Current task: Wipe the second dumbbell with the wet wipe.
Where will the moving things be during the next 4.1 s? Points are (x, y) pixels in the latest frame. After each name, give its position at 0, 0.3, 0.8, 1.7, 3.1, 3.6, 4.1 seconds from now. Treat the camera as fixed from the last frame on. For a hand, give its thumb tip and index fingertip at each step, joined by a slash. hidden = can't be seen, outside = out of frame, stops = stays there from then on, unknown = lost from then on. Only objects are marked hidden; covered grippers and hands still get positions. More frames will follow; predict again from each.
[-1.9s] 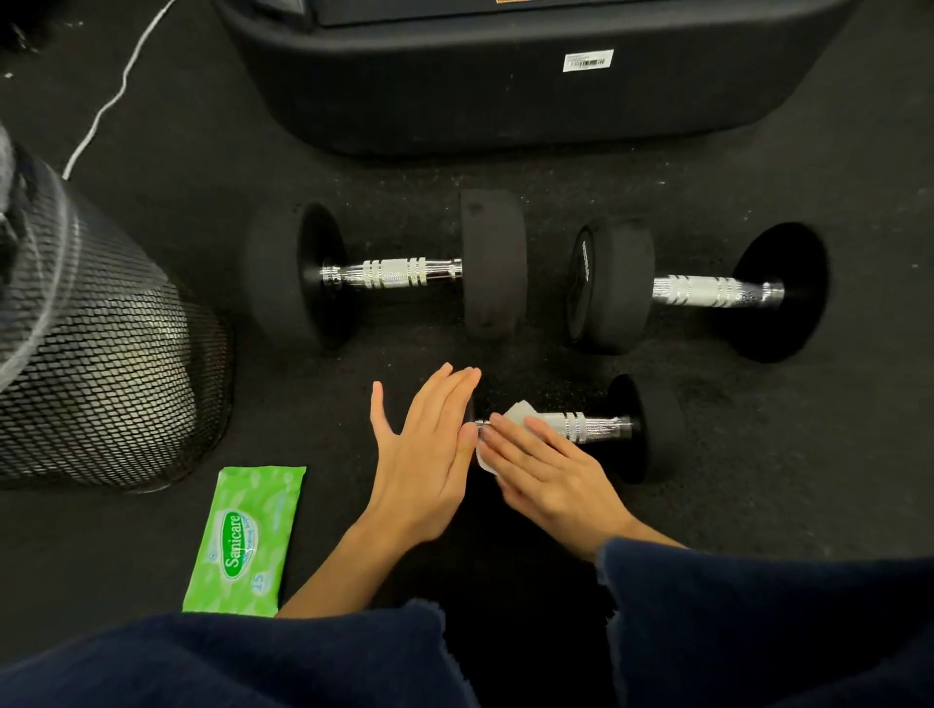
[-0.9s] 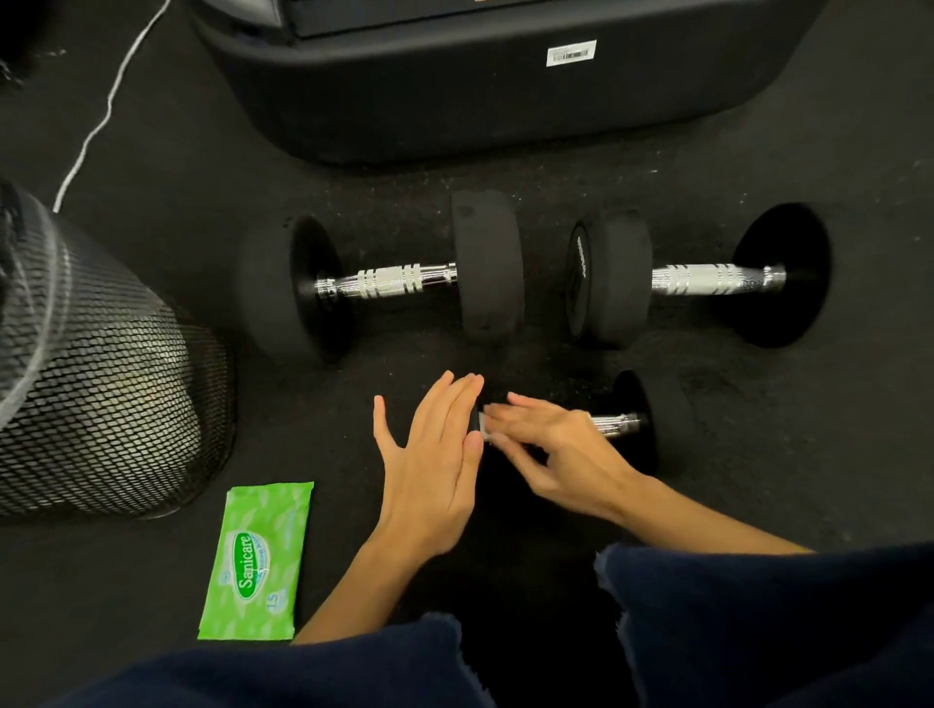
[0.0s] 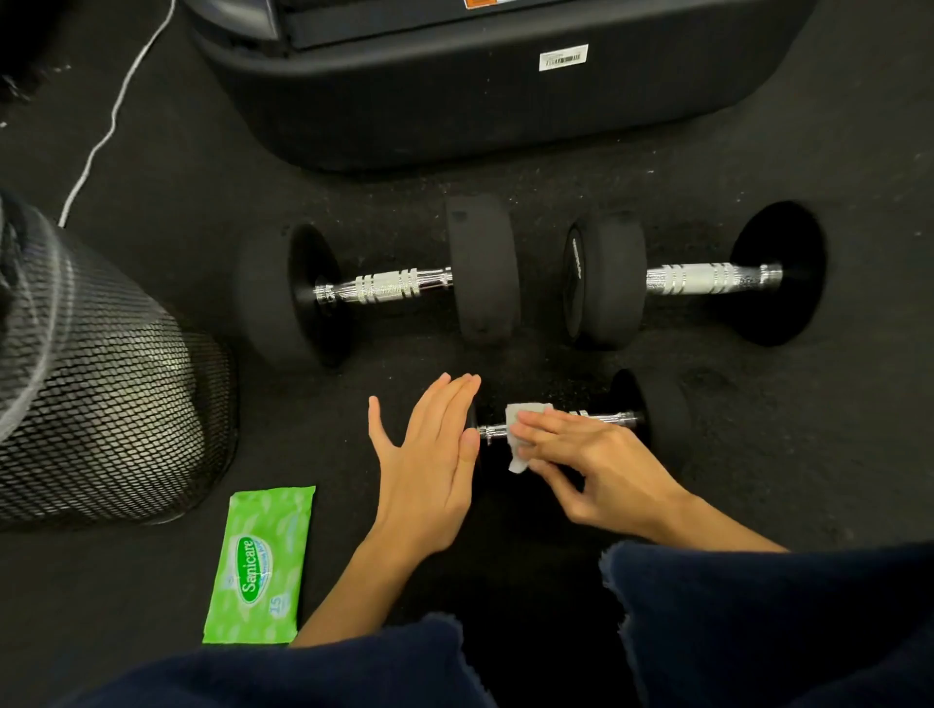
white wet wipe: (522, 432) (495, 431) (536, 425) (618, 412) (598, 412) (594, 424) (569, 427)
left hand: (468, 424)/(474, 376) (468, 423)/(474, 375) (479, 418)/(484, 370) (594, 431)/(615, 403) (583, 445)/(606, 406) (591, 461)/(617, 423) (564, 436)/(587, 420)
right hand: (536, 466)/(511, 441) (502, 461)/(481, 433) (550, 403)/(542, 419) (645, 397)/(654, 349) (647, 390)/(661, 338) (646, 395)/(657, 343) (648, 392)/(655, 343)

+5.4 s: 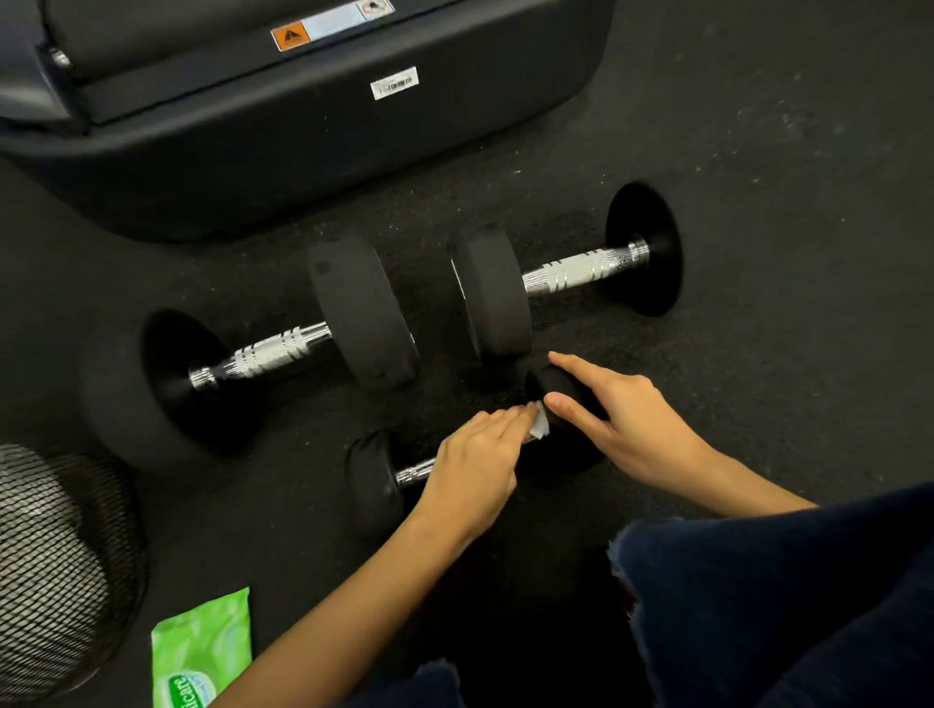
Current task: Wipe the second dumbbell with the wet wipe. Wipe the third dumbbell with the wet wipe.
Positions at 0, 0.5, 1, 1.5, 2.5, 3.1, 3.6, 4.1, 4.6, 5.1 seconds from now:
white wet wipe: (537, 423) (511, 434) (486, 450) (545, 332) (533, 287) (536, 290) (529, 293) (555, 293) (534, 286) (530, 291)
left hand: (497, 464)/(525, 416) (506, 467)/(533, 427) (475, 488)/(512, 456) (504, 351)/(536, 321) (529, 298)/(483, 241) (523, 309)/(504, 236) stops
right hand: (549, 397)/(547, 346) (549, 395)/(545, 348) (550, 392)/(547, 345) (559, 311)/(503, 368) (570, 319)/(526, 261) (564, 302)/(520, 261) (551, 297)/(511, 266) (590, 304)/(535, 267) (550, 301)/(517, 261) (529, 297)/(514, 283)

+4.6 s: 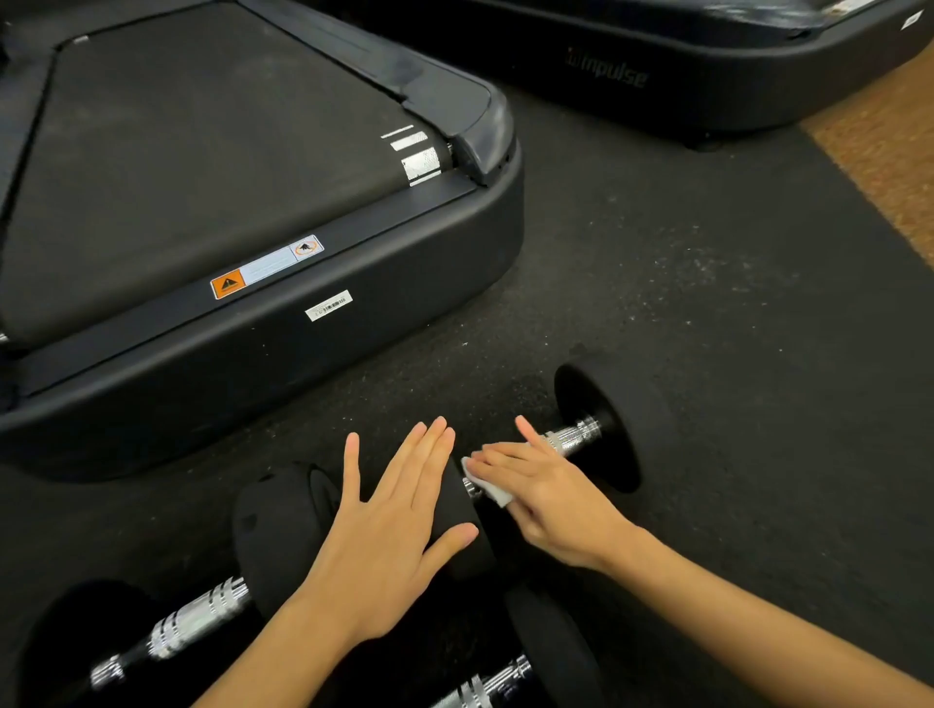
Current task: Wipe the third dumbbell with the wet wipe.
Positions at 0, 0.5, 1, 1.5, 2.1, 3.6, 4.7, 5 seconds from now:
white wet wipe: (489, 485) (485, 493) (470, 477) (500, 476) (467, 467) (500, 483) (486, 485) (474, 487)
right hand: (509, 499)/(467, 460) (485, 501)/(467, 485) (456, 459)/(459, 465) (504, 484)/(480, 449) (455, 459)/(459, 458) (521, 484)/(487, 464) (504, 478)/(478, 469) (491, 482)/(470, 476)

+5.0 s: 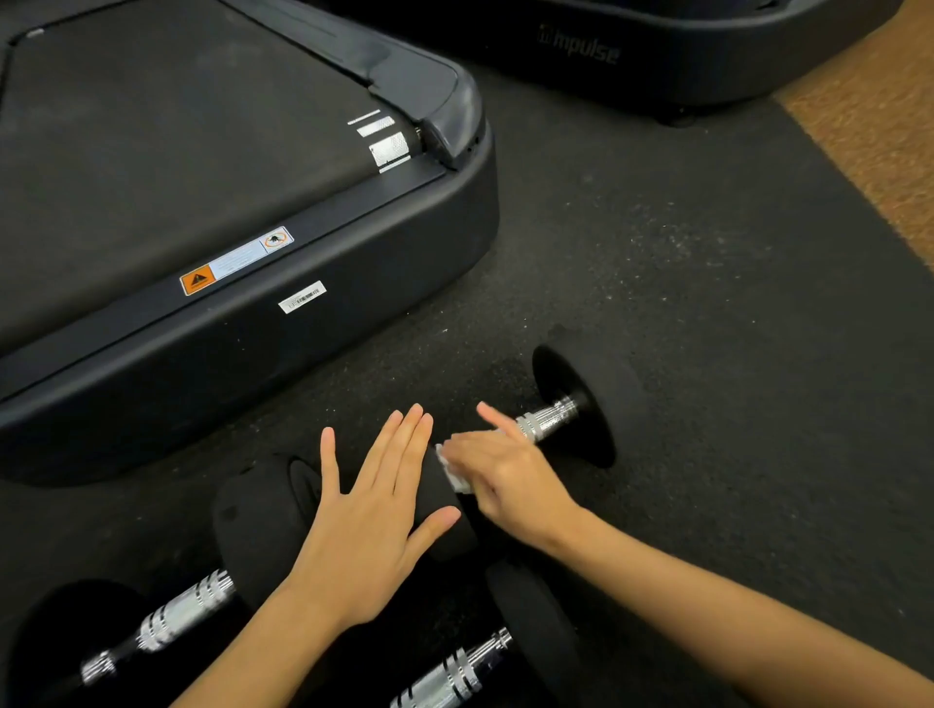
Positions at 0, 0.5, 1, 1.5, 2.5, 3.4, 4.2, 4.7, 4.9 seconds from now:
white wet wipe: (454, 469) (470, 469) (476, 489) (553, 477) (541, 415) (549, 411) (552, 415) (554, 418) (548, 440)
left hand: (449, 503)/(419, 428) (451, 502)/(420, 427) (451, 500)/(419, 428) (570, 473)/(556, 487) (551, 461)/(548, 397) (562, 454)/(544, 396) (542, 472)/(527, 414) (558, 430)/(548, 374) (533, 473)/(538, 415)
right hand: (471, 463)/(451, 459) (484, 461)/(458, 443) (503, 482)/(465, 469) (560, 467)/(554, 450) (581, 401)/(614, 334) stops

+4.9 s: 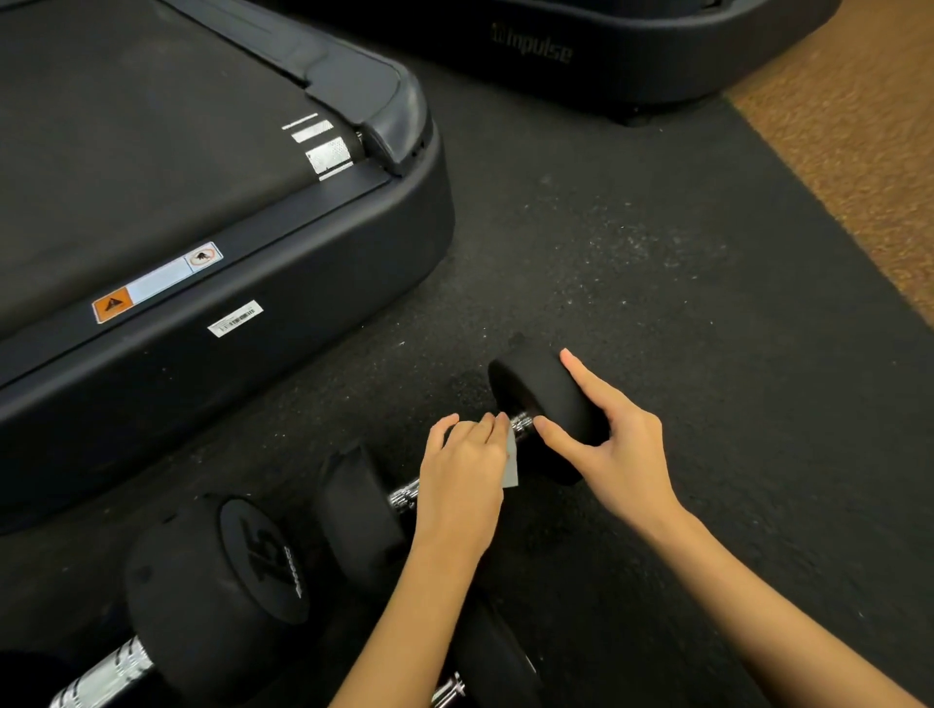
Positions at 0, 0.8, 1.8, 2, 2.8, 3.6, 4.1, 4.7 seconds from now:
white wet wipe: (506, 458) (512, 445) (510, 434) (515, 434) (511, 434) (498, 436) (522, 431) (481, 443)
left hand: (492, 495)/(495, 433) (509, 453)/(505, 422) (507, 416)/(513, 404) (519, 453)/(523, 429) (511, 453)/(517, 428) (487, 456)/(498, 436) (514, 456)/(518, 418) (461, 462)/(474, 458)

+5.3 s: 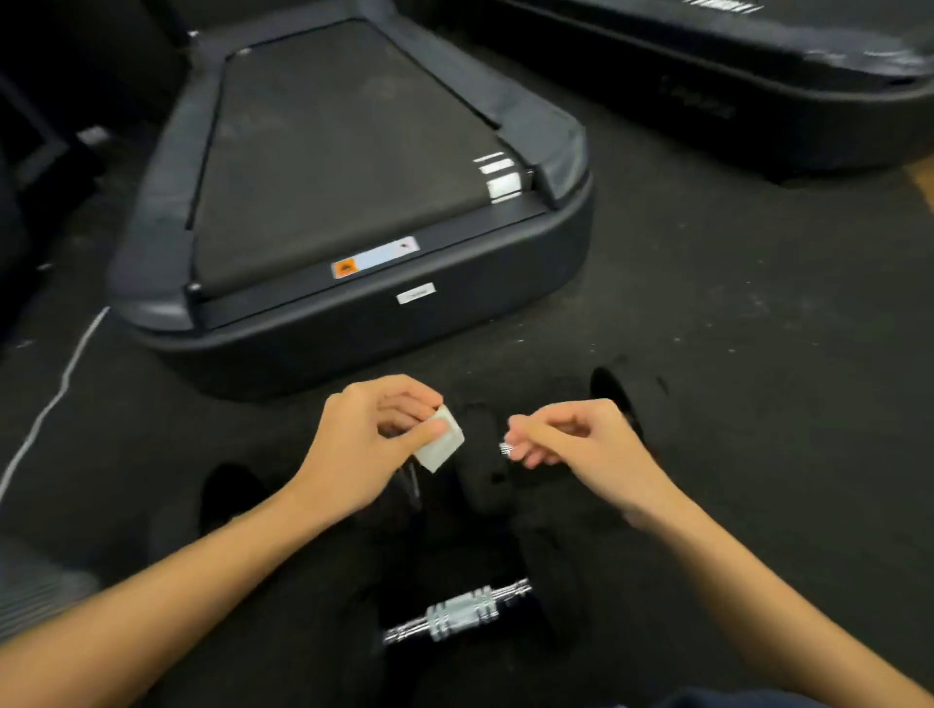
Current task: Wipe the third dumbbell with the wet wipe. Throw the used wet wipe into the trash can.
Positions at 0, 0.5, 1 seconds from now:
white wet wipe: (439, 438) (278, 460) outside
left hand: (447, 430)/(445, 407) (216, 439)/(247, 447) outside
right hand: (512, 423)/(510, 442) (285, 464)/(302, 454) outside

